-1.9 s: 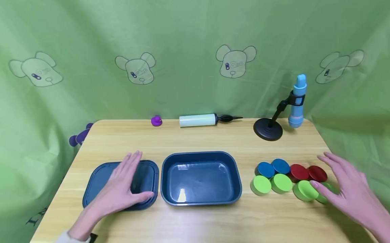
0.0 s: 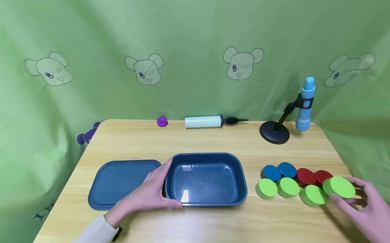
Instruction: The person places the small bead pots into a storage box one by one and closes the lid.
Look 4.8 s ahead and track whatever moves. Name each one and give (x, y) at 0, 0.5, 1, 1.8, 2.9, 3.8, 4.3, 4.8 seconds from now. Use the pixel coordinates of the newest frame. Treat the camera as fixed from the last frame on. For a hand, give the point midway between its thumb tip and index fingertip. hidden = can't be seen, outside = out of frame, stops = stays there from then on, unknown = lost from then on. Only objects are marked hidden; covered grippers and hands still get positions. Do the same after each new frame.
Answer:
green-lidded bead pot: (339, 188) (303, 172) (261, 164) (210, 165) (185, 169) stops
right hand: (341, 185) (308, 170) (266, 162) (218, 164) (193, 167) (193, 168) (195, 168) (197, 166)

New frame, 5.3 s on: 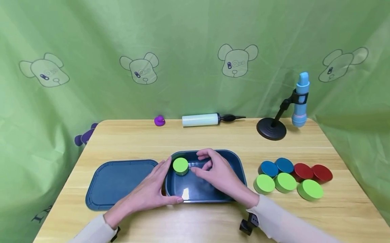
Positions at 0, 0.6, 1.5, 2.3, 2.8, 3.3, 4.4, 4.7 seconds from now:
right hand: (204, 160) (236, 155) (287, 161) (314, 178) (322, 186) (321, 186) (323, 185) (319, 178)

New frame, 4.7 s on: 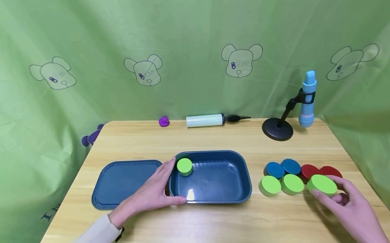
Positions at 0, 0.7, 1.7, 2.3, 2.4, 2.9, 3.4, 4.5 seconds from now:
green-lidded bead pot: (322, 186) (303, 170) (254, 157) (227, 159) (223, 159) (211, 163) (207, 166) (203, 166)
right hand: (327, 180) (307, 169) (262, 154) (235, 157) (232, 157) (220, 162) (215, 164) (213, 166)

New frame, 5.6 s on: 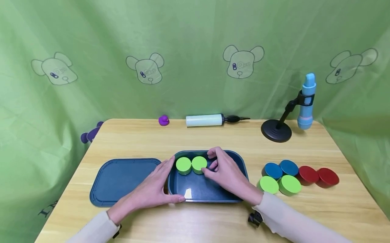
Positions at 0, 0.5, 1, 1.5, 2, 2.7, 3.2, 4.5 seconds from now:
green-lidded bead pot: (289, 186) (289, 186) (289, 186) (289, 186) (289, 186) (289, 186) (291, 186) (292, 178)
right hand: (214, 161) (223, 159) (242, 158) (270, 158) (295, 166) (303, 180) (300, 183) (299, 175)

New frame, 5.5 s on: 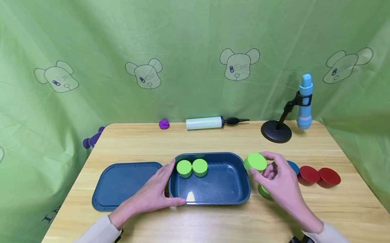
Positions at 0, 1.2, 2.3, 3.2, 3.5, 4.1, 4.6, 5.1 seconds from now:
green-lidded bead pot: (255, 163) (222, 164) (213, 167) stops
right hand: (263, 161) (231, 163) (223, 165) (229, 165) (234, 164) (252, 167) (270, 177) (281, 182)

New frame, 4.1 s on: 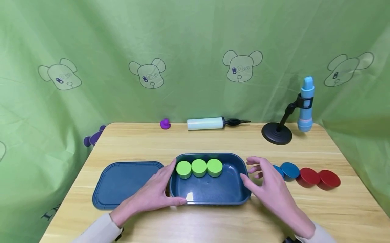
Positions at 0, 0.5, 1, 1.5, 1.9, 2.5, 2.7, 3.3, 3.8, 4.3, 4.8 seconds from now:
green-lidded bead pot: (271, 187) (271, 187) (271, 187) (268, 188) (269, 188) (268, 191) (268, 192) (270, 189) (263, 181) (251, 173) (238, 168)
right hand: (253, 167) (271, 178) (282, 184) (279, 185) (279, 184) (276, 187) (275, 187) (277, 184) (270, 178) (258, 170) (245, 165)

